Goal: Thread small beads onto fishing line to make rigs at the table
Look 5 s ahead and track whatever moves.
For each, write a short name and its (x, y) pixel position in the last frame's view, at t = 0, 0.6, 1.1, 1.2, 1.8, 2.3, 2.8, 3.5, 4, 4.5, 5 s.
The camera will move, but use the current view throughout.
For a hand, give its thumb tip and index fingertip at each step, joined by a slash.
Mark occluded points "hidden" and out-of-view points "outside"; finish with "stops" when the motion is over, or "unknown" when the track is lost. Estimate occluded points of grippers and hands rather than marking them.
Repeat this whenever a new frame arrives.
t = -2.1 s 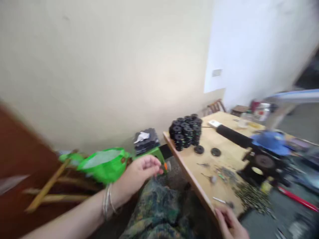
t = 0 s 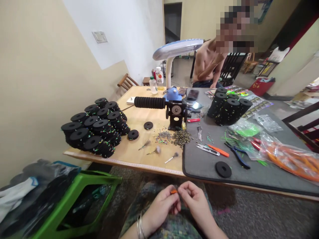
orange-stemmed tuft of wire-threaded beads: (173, 192) (165, 187) (166, 189) (167, 190) (169, 194) (167, 197) (167, 191) (163, 187) (154, 179) (151, 185) (158, 186)
left hand: (179, 193)/(178, 198) (175, 187)/(170, 194) (175, 189)/(172, 195) (175, 190)/(174, 196) (176, 194)/(176, 202) (177, 194)/(180, 200) (174, 194)/(175, 198) (170, 183)/(173, 183) (162, 175)/(165, 176) (164, 186)/(163, 187) (174, 185)/(172, 192)
right hand: (178, 187)/(180, 194) (175, 189)/(179, 198) (175, 189)/(179, 199) (176, 189)/(179, 197) (178, 185)/(179, 192) (179, 187)/(180, 194) (181, 186)/(183, 192) (180, 199)/(181, 203) (181, 203)/(182, 205) (182, 191)/(184, 198) (180, 197)/(180, 205)

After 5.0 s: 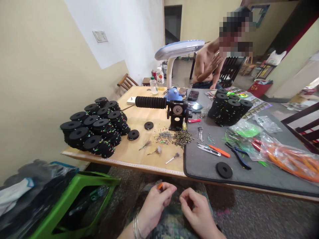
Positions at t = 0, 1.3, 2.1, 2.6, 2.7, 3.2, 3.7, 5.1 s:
orange-stemmed tuft of wire-threaded beads: (160, 187) (151, 182) (141, 162) (137, 153) stops
white-stemmed tuft of wire-threaded beads: (173, 157) (173, 157) (173, 157) (178, 159) (177, 164) (173, 201) (174, 200) (170, 191)
left hand: (176, 186)/(173, 193) (162, 178)/(163, 182) (136, 155)/(141, 150) (172, 161)/(177, 155) (174, 168)/(178, 164) (179, 195)/(174, 196) (180, 195)/(175, 198) (177, 192)/(176, 194)
right hand: (182, 198)/(182, 206) (170, 189)/(174, 196) (182, 184)/(182, 192) (189, 182)/(188, 189) (189, 181)/(188, 189) (178, 188)/(181, 196) (177, 189)/(180, 196) (177, 190)/(180, 198)

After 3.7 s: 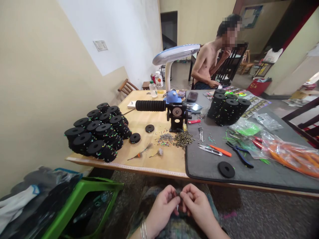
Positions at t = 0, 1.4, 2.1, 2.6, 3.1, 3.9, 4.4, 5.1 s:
white-stemmed tuft of wire-threaded beads: (177, 202) (173, 192) (174, 196) (174, 194) (171, 189) (166, 192) (165, 188) (166, 191)
left hand: (183, 196)/(178, 199) (180, 193)/(179, 196) (183, 200)/(180, 197) (180, 197)/(180, 201) (180, 190)/(181, 193) (175, 193)/(177, 194) (178, 188)/(175, 194) (176, 189)/(176, 197)
right hand: (180, 190)/(183, 197) (180, 191)/(183, 200) (186, 185)/(188, 195) (184, 188)/(188, 197) (180, 196)/(183, 203) (181, 196)/(186, 202) (182, 195)/(182, 203) (176, 193)/(177, 197)

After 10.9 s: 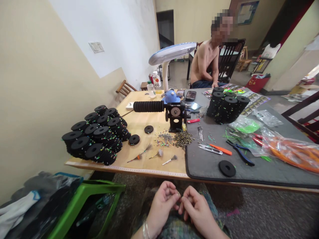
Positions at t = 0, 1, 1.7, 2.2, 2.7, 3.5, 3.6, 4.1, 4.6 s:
left hand: (180, 193)/(175, 190) (178, 199)/(179, 187) (179, 196)/(180, 203) (174, 187)/(170, 194) (144, 186)/(141, 195) (156, 181)/(156, 189) (156, 183)/(157, 191) (171, 200)/(174, 207) (170, 193)/(171, 201)
right hand: (179, 195)/(183, 202) (179, 195)/(181, 202) (180, 199)/(179, 202) (186, 196)/(185, 201) (205, 180)/(200, 180) (218, 174)/(210, 169) (222, 174)/(216, 169) (175, 212)/(169, 199) (188, 190)/(182, 186)

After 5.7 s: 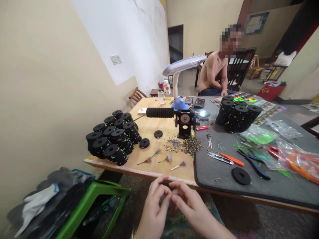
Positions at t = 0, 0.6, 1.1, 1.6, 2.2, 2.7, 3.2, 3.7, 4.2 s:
orange-stemmed tuft of wire-threaded beads: (148, 161) (147, 160) (167, 187) (179, 202) (178, 202) (173, 198) (174, 199) (172, 198) (164, 163)
left hand: (170, 193)/(174, 198) (146, 164)/(148, 159) (168, 190)/(166, 187) (183, 205)/(181, 209) (185, 207)/(183, 206) (182, 200)/(179, 204) (184, 201)/(180, 206) (181, 199)/(178, 204) (160, 165)/(163, 166)
right hand: (172, 196)/(168, 188) (183, 193)/(186, 201) (186, 196)/(188, 203) (184, 197)/(187, 206) (184, 197)/(187, 205) (183, 201)/(187, 208) (183, 201)/(187, 208) (183, 201)/(187, 208) (184, 199)/(188, 206)

